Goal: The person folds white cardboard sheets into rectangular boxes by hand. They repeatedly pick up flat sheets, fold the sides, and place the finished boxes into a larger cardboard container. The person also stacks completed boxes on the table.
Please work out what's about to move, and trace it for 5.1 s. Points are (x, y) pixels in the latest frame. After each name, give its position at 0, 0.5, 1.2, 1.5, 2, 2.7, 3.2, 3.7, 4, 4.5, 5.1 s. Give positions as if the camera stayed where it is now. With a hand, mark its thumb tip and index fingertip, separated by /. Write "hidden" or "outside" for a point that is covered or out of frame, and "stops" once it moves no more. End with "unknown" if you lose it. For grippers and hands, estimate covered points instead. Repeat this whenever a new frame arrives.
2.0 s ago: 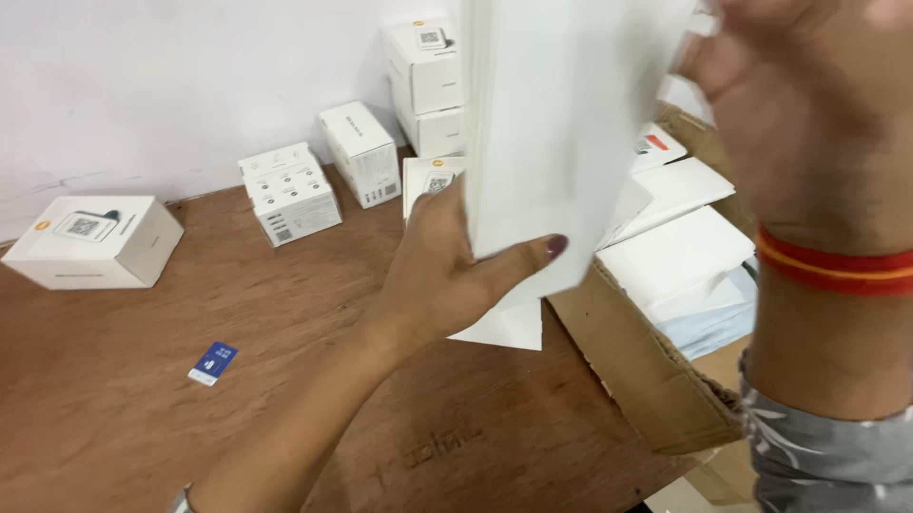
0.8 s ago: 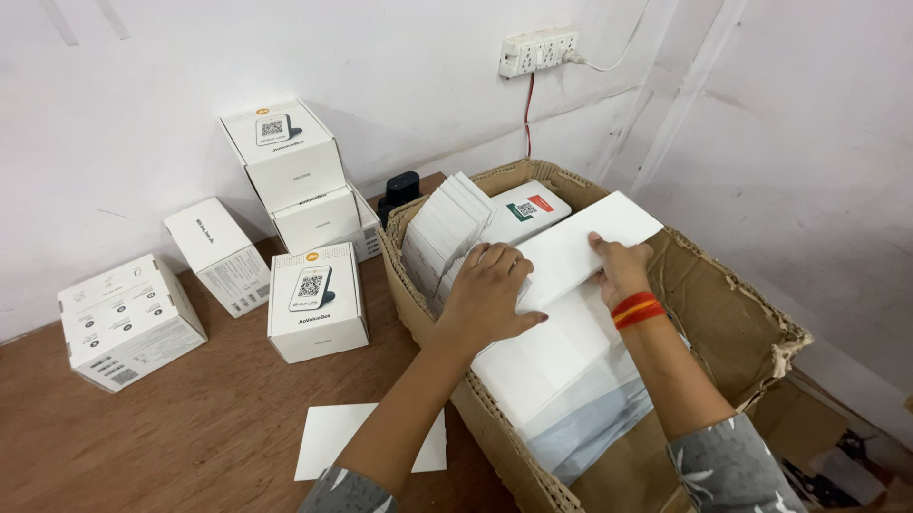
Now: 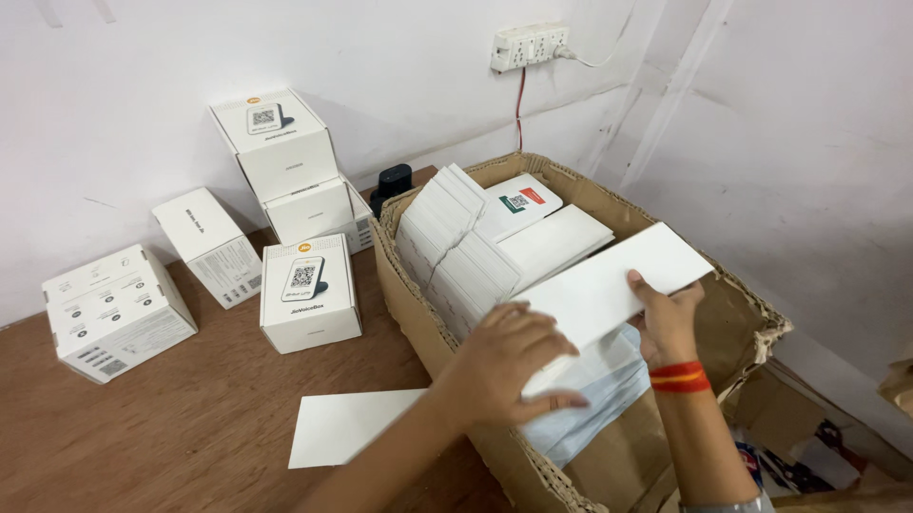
stack of long white sheets: (606, 296) (567, 314) (574, 310) (575, 311) (578, 314) (566, 328) stops
single white sheet: (359, 427) (359, 427) (359, 427) (359, 427) (359, 427) (374, 424) (439, 490) (614, 204) (574, 229) (551, 243) (551, 243)
white QR-printed box: (308, 292) (308, 292) (308, 292) (308, 292) (308, 292) (308, 292) (308, 292) (308, 292) (308, 292) (298, 300) (147, 438)
left hand: (578, 414)/(564, 356) (585, 474)/(549, 427) (549, 380)/(551, 289) (544, 393)/(528, 300) (585, 378)/(540, 288) (350, 469)/(338, 384) (386, 501)/(386, 447) (414, 475)/(401, 400) (365, 381)/(289, 324) (355, 332)/(296, 303) (215, 463)/(98, 458)
right hand: (632, 273)/(675, 266) (596, 292)/(626, 289) (652, 252)/(629, 255) (670, 261)/(638, 287) (672, 270)/(677, 267) outside outside/(567, 478) (669, 207)/(697, 180) (604, 223)/(614, 209) (564, 185)/(563, 170) (210, 275)/(228, 227)

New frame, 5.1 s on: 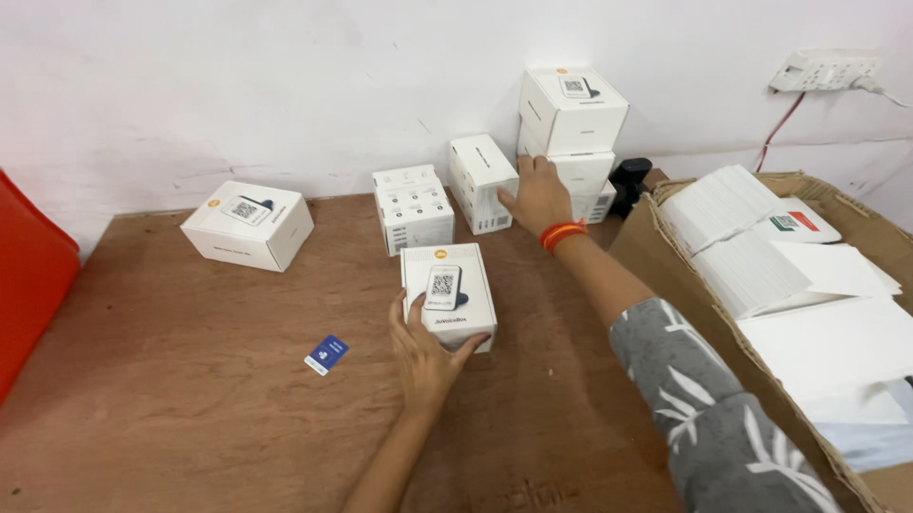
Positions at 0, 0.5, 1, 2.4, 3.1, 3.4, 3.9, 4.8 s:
white QR-printed box: (448, 296) (446, 289) (413, 330) (455, 339) (505, 246) (518, 241) (496, 214) (503, 204)
white QR-printed box: (484, 182) (471, 168) (455, 280) (452, 271) (509, 190) (519, 178) (494, 155) (502, 145)
left hand: (483, 334)/(420, 296) (468, 335)/(417, 290) (399, 307)/(380, 272) (457, 335)/(402, 279) (523, 258)/(469, 212) (512, 249)/(475, 200) (477, 206)/(465, 209) (510, 223)/(466, 185)
right hand: (498, 195)/(525, 162) (468, 207)/(509, 161) (457, 370)/(462, 325) (497, 322)/(500, 294) (548, 224)/(557, 221) (542, 235)/(560, 222) (511, 213)/(525, 203) (548, 209)/(613, 180)

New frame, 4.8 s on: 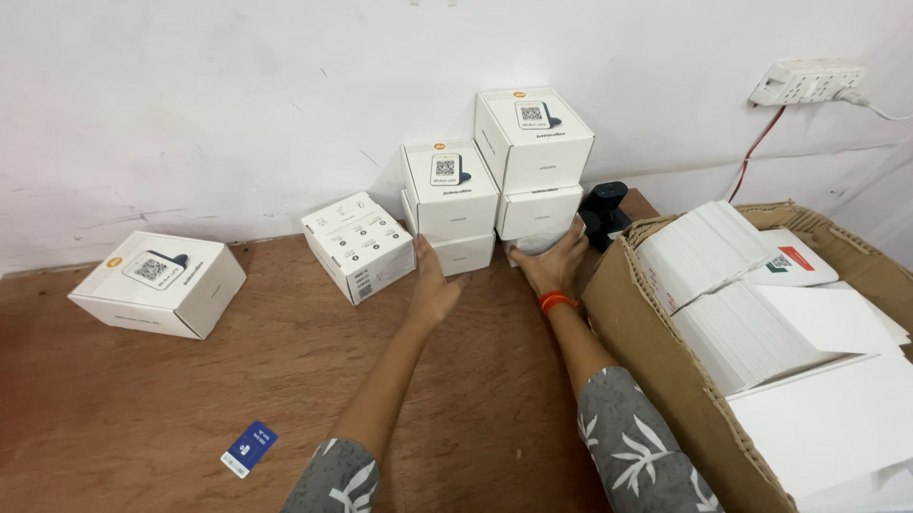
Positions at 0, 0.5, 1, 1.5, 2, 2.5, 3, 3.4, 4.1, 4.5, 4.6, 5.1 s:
white QR-printed box: (449, 188) (442, 191) (434, 193) (438, 205) stops
white QR-printed box: (358, 247) (358, 247) (358, 247) (358, 247) (364, 245) (339, 255) (331, 272) (359, 403) (383, 404) (380, 390) (389, 380) (390, 154)
stack of three white boxes: (535, 174) (522, 176) (516, 177) (524, 185) stops
left hand: (468, 273)/(414, 234) (428, 263)/(383, 231) (427, 263)/(392, 227) (433, 246)/(406, 231) (406, 286)/(383, 241) (399, 470)/(360, 403) outside/(280, 458) (378, 450)/(280, 413) (258, 472)/(251, 440) (380, 425)/(328, 405) (387, 423)/(336, 402) (402, 391)/(338, 318)
right hand: (512, 250)/(580, 215) (486, 251)/(570, 225) (505, 253)/(569, 222) (495, 244)/(559, 198) (505, 292)/(533, 262) (349, 337)/(384, 273) (333, 313)/(373, 243) (425, 343)/(431, 322) (466, 423)/(516, 368) (395, 473)/(462, 361) (395, 459)/(451, 363) (362, 250)/(440, 192)

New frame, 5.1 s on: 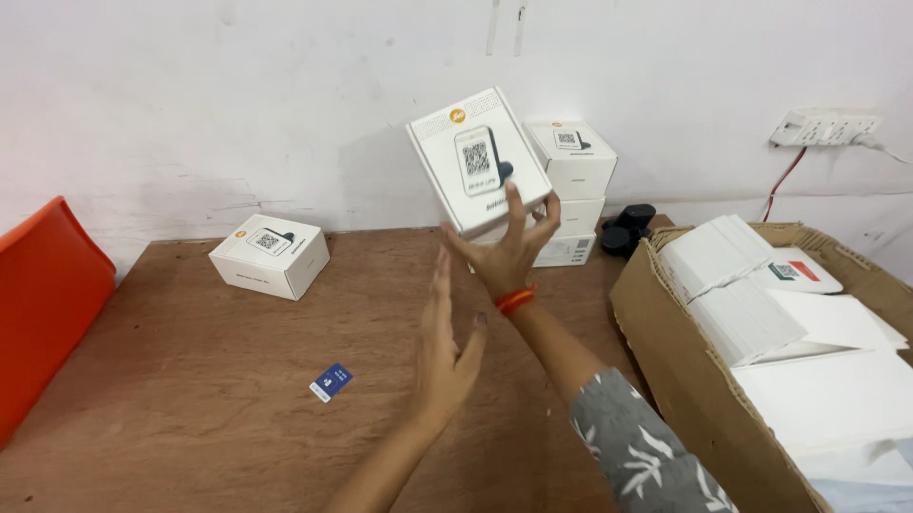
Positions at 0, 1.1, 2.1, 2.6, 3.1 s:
white QR-printed box: (478, 161) (507, 167) stops
white QR-printed box: (268, 255) (274, 268) (443, 241) (441, 257) (441, 257)
small blue card: (331, 382) (331, 382) (331, 382) (337, 390) (540, 418)
left hand: (478, 321)/(442, 262) (318, 284)/(268, 256) (427, 316)/(410, 273) (340, 407)/(320, 383) (517, 422)/(506, 404)
right hand: (448, 231)/(512, 188) (478, 466)/(471, 416) (471, 480)/(472, 415) (469, 473)/(466, 414) (572, 428)/(564, 406)

